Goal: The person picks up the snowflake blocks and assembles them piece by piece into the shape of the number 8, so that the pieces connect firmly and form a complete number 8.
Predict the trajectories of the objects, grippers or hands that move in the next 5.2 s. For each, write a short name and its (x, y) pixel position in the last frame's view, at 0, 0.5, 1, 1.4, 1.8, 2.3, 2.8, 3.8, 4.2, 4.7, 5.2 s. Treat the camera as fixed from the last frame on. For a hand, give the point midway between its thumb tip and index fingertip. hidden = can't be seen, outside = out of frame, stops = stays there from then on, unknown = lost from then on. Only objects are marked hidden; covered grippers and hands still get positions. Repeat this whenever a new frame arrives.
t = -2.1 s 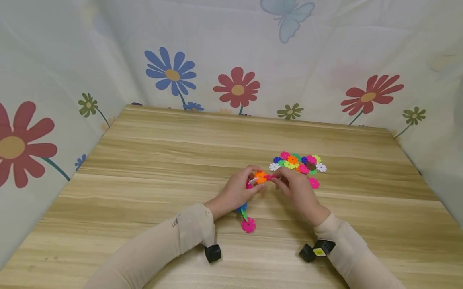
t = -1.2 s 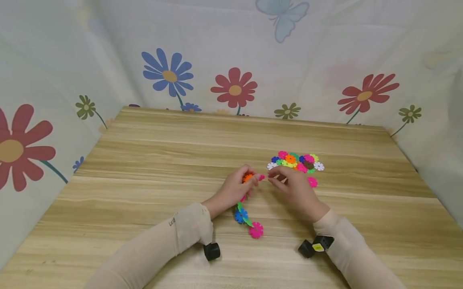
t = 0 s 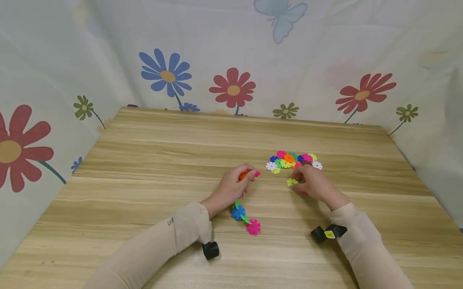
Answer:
pink snowflake block: (258, 173) (258, 174) (259, 175) (259, 177) (257, 179) (255, 179) (258, 177) (248, 176) stops
yellow snowflake block: (292, 182) (289, 179) (277, 174) (268, 175) (265, 178) (262, 178) (262, 177) (257, 173) (253, 174) stops
pink snowflake block: (303, 192) (303, 192) (303, 192) (303, 192) (303, 192) (303, 192) (303, 192) (303, 192) (303, 188) (306, 189) (302, 181)
right hand: (286, 182) (284, 176) (271, 171) (262, 172) (259, 174) (257, 174) (257, 172) (286, 177) (295, 187) (297, 187) (297, 180)

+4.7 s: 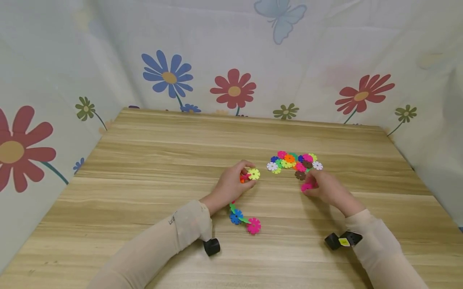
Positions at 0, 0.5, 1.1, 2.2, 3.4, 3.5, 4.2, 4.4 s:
multicolored snowflake block chain: (233, 207) (233, 207) (233, 208) (234, 208) (233, 211) (233, 212) (245, 209) (244, 211)
pink snowflake block: (307, 188) (302, 180) (288, 170) (267, 174) (267, 177) (267, 177) (263, 174) (263, 175)
right hand: (298, 187) (298, 180) (284, 172) (264, 180) (263, 182) (262, 182) (260, 176) (259, 177)

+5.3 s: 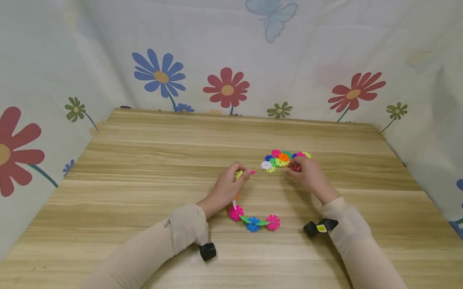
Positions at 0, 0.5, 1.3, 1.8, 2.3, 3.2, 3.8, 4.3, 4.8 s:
brown snowflake block: hidden (294, 173) (289, 166) (276, 168) (263, 171) (263, 172) (261, 175) stops
right hand: (282, 170) (289, 173) (286, 167) (272, 167) (260, 168) (259, 169) (258, 173) stops

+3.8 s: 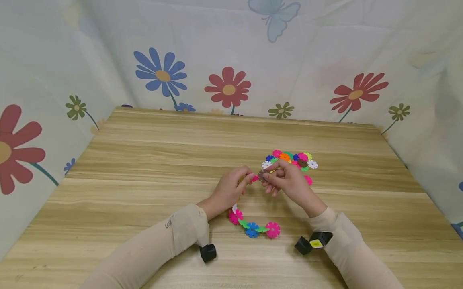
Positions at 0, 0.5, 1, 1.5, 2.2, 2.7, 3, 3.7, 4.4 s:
pink snowflake block: (254, 178) (254, 179) (254, 177) (253, 181) (246, 176) stops
brown snowflake block: (262, 175) (261, 177) (259, 177) (258, 177) (253, 172) stops
pink snowflake block: (309, 181) (309, 181) (309, 181) (309, 181) (309, 181) (309, 181) (306, 180) (300, 174) (271, 171)
right hand: (260, 173) (259, 175) (257, 175) (259, 173) (284, 164) (294, 167) (297, 177) (295, 172) (269, 172)

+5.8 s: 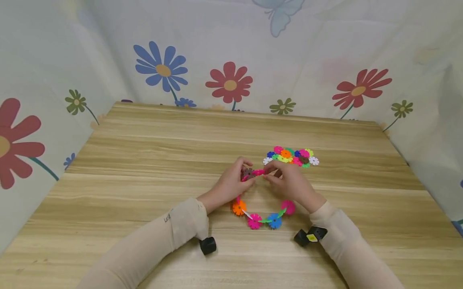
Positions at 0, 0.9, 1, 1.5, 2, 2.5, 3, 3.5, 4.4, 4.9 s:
yellow snowflake block: hidden hidden hidden hidden hidden hidden hidden hidden (239, 193) (231, 196)
brown snowflake block: (249, 173) (240, 169) (239, 169) (239, 169) (239, 168) (239, 169) hidden hidden hidden hidden
pink snowflake block: (258, 173) (253, 168) (253, 168) (252, 168) (252, 168) (253, 168) (254, 169) (253, 170) (250, 171) (243, 172)
yellow snowflake block: hidden hidden hidden hidden (283, 162) (274, 159) (262, 166) (260, 168) (258, 167) (251, 168)
right hand: (259, 174) (278, 157) (277, 157) (276, 159) (275, 159) (270, 156) (259, 163) (256, 166) (254, 162) (257, 161)

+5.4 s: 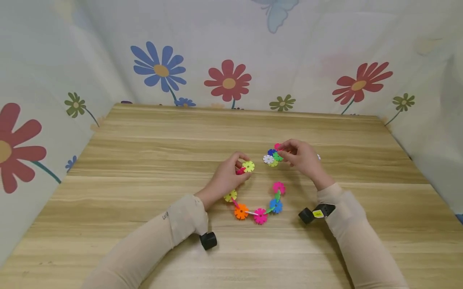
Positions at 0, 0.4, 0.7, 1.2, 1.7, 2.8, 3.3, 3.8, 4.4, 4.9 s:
multicolored snowflake block chain: (241, 212) (242, 212) (242, 213) (242, 213) (243, 213) (242, 213) (242, 214) (242, 216) (252, 218) (253, 221)
pink snowflake block: (236, 204) (236, 204) (236, 205) (236, 206) (237, 205) (237, 205) (236, 206) (236, 207) (244, 212) (245, 214)
yellow snowflake block: (231, 196) (231, 196) (232, 196) (231, 198) (232, 197) (232, 197) (232, 197) (232, 199) (237, 204) (237, 207)
pink snowflake block: (241, 170) (241, 171) (241, 172) (241, 172) (241, 173) (241, 173) (241, 173) (242, 173) (243, 179) hidden
green snowflake block: (277, 157) (277, 157) (277, 157) (277, 157) (278, 157) (265, 164) (259, 168) (258, 168) stops
right hand: (273, 151) (280, 144) (281, 145) (273, 156) (274, 156) (262, 165) (257, 169) (255, 170) stops

